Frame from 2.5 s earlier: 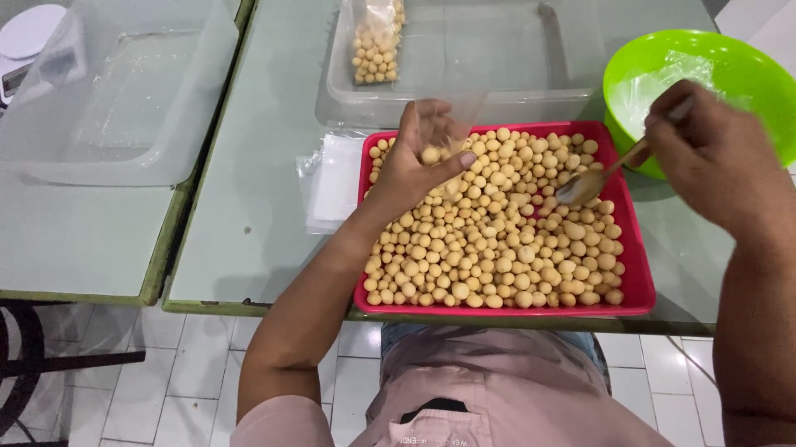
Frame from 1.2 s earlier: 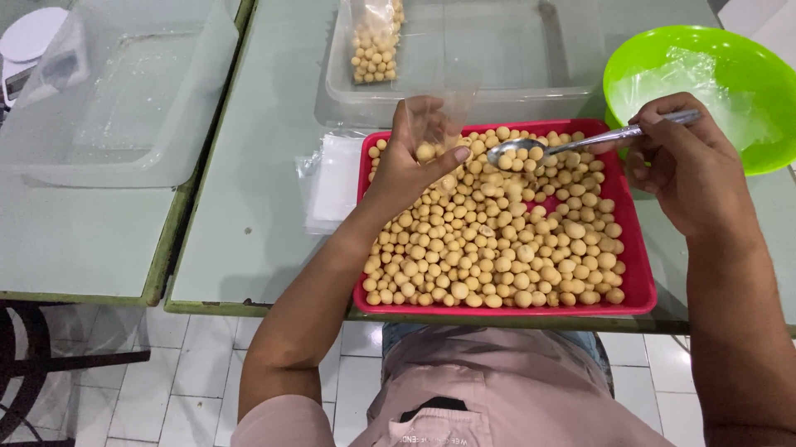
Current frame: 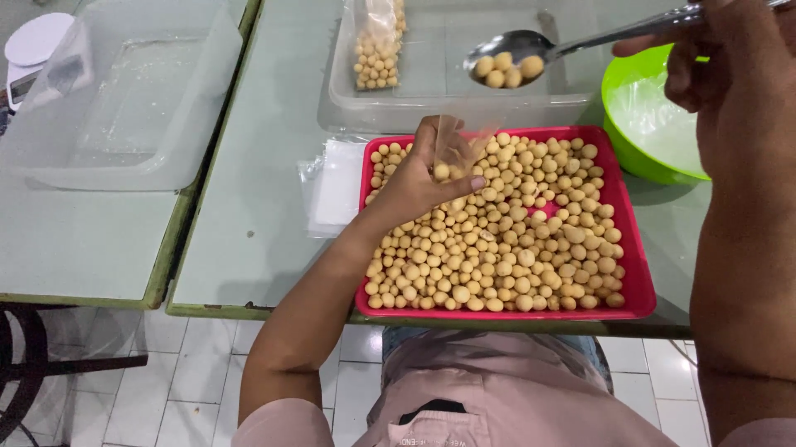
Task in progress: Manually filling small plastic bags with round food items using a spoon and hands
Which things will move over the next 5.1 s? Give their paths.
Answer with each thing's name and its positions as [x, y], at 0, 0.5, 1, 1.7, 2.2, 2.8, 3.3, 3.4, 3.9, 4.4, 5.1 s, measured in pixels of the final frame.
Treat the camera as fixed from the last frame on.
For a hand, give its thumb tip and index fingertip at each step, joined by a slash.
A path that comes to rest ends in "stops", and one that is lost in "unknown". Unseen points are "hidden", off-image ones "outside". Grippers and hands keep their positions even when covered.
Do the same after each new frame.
metal spoon: [609, 37] [630, 116] [540, 182] [573, 160] [587, 146] [633, 86] [615, 53] [627, 92] [544, 183] [545, 176] [571, 151]
small clear plastic bag: [458, 154] [453, 150] [450, 147] [449, 145] [449, 144] [458, 153] [455, 149] [455, 149] [450, 146] [443, 141] [444, 142]
left hand: [481, 181]/[459, 131] [474, 170]/[454, 120] [472, 167]/[450, 117] [472, 163]/[447, 114] [471, 165]/[447, 115] [480, 177]/[456, 126] [477, 176]/[457, 125] [476, 173]/[456, 122] [472, 166]/[449, 116] [468, 159]/[443, 114] [467, 159]/[442, 113]
right hand: outside/[717, 24] [699, 72]/[693, 85] [563, 160]/[559, 164] [628, 137]/[630, 145] [644, 130]/[647, 135] [734, 52]/[737, 56] [749, 54]/[714, 68] [732, 77]/[691, 92] [568, 161]/[563, 163] [589, 149]/[590, 155] [627, 134]/[628, 139]

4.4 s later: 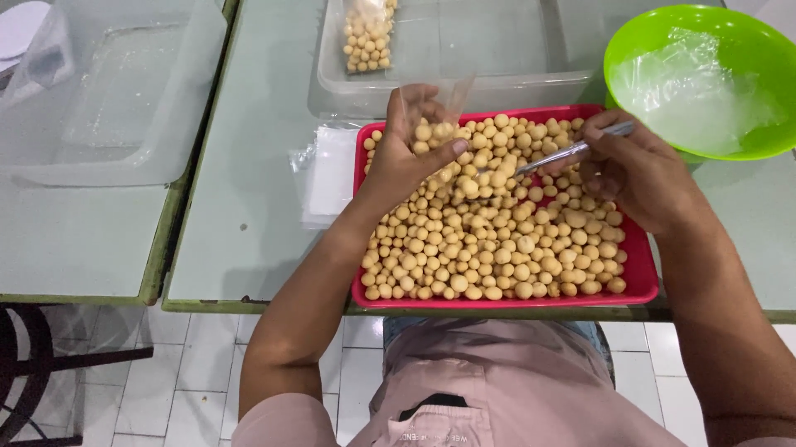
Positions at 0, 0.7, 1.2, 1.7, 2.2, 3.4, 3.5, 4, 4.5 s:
metal spoon: [545, 160] [575, 131] [571, 132] [637, 20] [625, 32] [553, 182] stops
small clear plastic bag: [437, 124] [437, 126] [438, 127] [451, 130] [448, 131] [460, 132] [462, 133] [475, 135] [473, 145]
left hand: [463, 143]/[436, 95] [462, 143]/[435, 94] [463, 145]/[435, 96] [473, 161]/[447, 108] [469, 158]/[445, 104] [474, 160]/[446, 103] [479, 170]/[449, 103] [461, 135]/[468, 117] [463, 140]/[467, 118]
right hand: [591, 129]/[593, 135] [632, 111]/[633, 117] [631, 111]/[632, 117] outside [738, 9]/[728, 14] [506, 165]/[504, 138] [481, 150]/[475, 127] [504, 102]/[480, 107] [497, 119]/[475, 118]

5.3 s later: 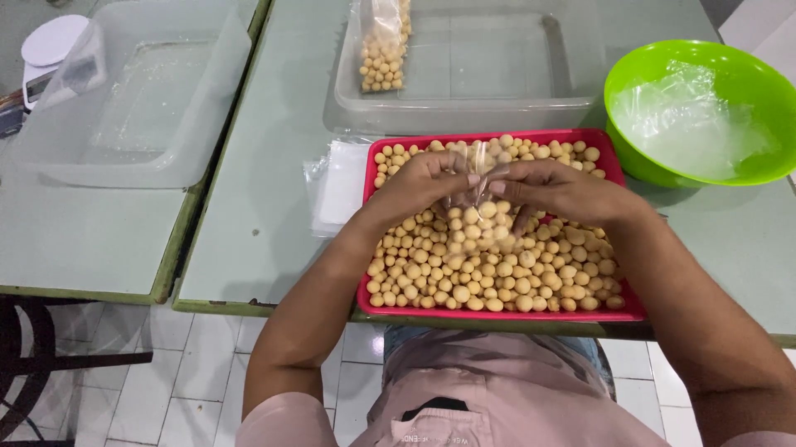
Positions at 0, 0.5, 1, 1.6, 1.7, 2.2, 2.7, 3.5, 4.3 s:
small clear plastic bag: [480, 209] [475, 231] [486, 165] [492, 169] [489, 165] [487, 160] [500, 165] [481, 154] [472, 214]
left hand: [475, 179]/[473, 180] [478, 185]/[476, 206] [467, 158]/[473, 145] [448, 152]/[471, 141] [448, 151]/[472, 142] [471, 166]/[474, 132] [477, 176]/[492, 167] [459, 177]/[454, 109] [434, 220]/[466, 172]
right hand: [497, 183]/[471, 189] [494, 210]/[466, 218] [514, 147]/[493, 141] [530, 144]/[513, 135] [532, 147]/[513, 140] [516, 170]/[502, 126] [513, 179]/[503, 152] [523, 173]/[497, 117] [511, 179]/[471, 143]

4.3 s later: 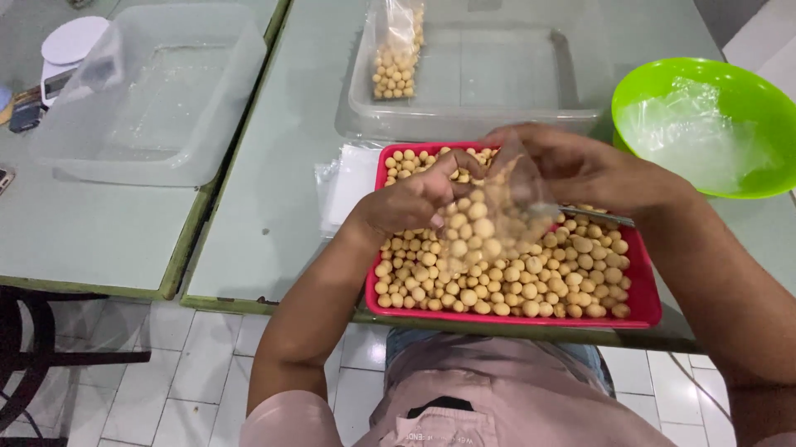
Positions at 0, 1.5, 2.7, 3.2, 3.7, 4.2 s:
small clear plastic bag: [490, 214] [375, 63] [399, 63] stops
small clear plastic bag: hidden hidden hidden hidden [694, 118] [689, 94]
left hand: [447, 223]/[478, 178] [473, 222]/[498, 231] [487, 204]/[496, 199] [492, 205]/[486, 202] [494, 199]/[499, 179] [502, 245]/[527, 177]
right hand: [524, 184]/[486, 149] [396, 73]/[397, 68] [623, 61]/[620, 81] [639, 159]/[646, 122] [692, 92]/[695, 75] [722, 66]/[729, 64]

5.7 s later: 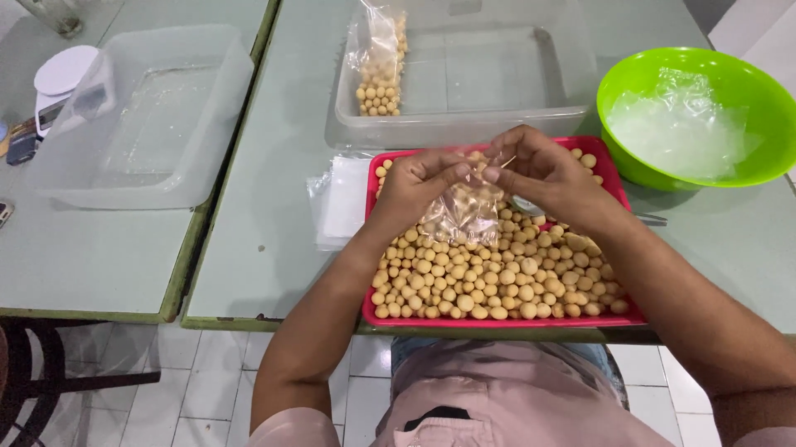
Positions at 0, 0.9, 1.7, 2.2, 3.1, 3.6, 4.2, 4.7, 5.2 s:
small clear plastic bag: [463, 204] [476, 182] [457, 183] [459, 179] [462, 191] [469, 193] [470, 180] stops
left hand: [466, 167]/[474, 161] [470, 187]/[455, 131] [443, 157]/[436, 147] [444, 163]/[403, 111] [467, 169]/[467, 163] [473, 180]/[462, 141] [485, 203]/[460, 130] [491, 215]/[471, 145] [484, 209]/[476, 156]
right hand: [488, 182]/[489, 159] [479, 187]/[472, 179] [490, 200]/[490, 197] [491, 194]/[491, 192] [481, 180]/[494, 149] [500, 156]/[502, 154] [497, 164]/[490, 161] [509, 168]/[468, 166] [509, 181]/[465, 174]

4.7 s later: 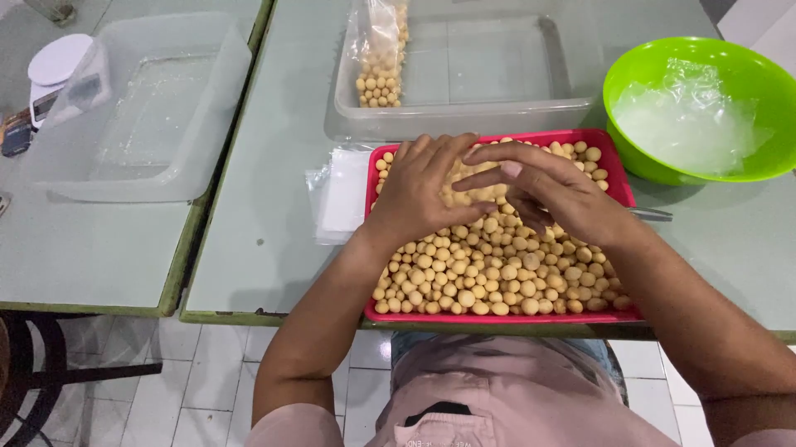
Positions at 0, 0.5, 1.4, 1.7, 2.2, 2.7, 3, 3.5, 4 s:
metal spoon: [649, 214] [649, 214] [649, 214] [649, 214] [592, 204] [603, 211] [551, 205] [554, 196] [566, 187]
small clear plastic bag: [471, 181] [472, 179] [469, 177] [468, 173] [463, 172] [464, 170] [462, 168] [457, 166] [456, 165]
left hand: [496, 210]/[475, 138] [488, 204]/[480, 150] [485, 202]/[475, 148] [484, 198]/[474, 148] [481, 196]/[469, 144] [481, 193]/[468, 143] [481, 191]/[467, 143] [479, 187]/[461, 136] [478, 188]/[459, 135]
right hand: [515, 162]/[473, 161] [516, 175]/[470, 168] [656, 173]/[656, 191] [676, 214]/[695, 210] [651, 203]/[643, 221] [658, 194]/[636, 200] [579, 190]/[560, 200] [629, 176]/[611, 184] [640, 168]/[618, 178]

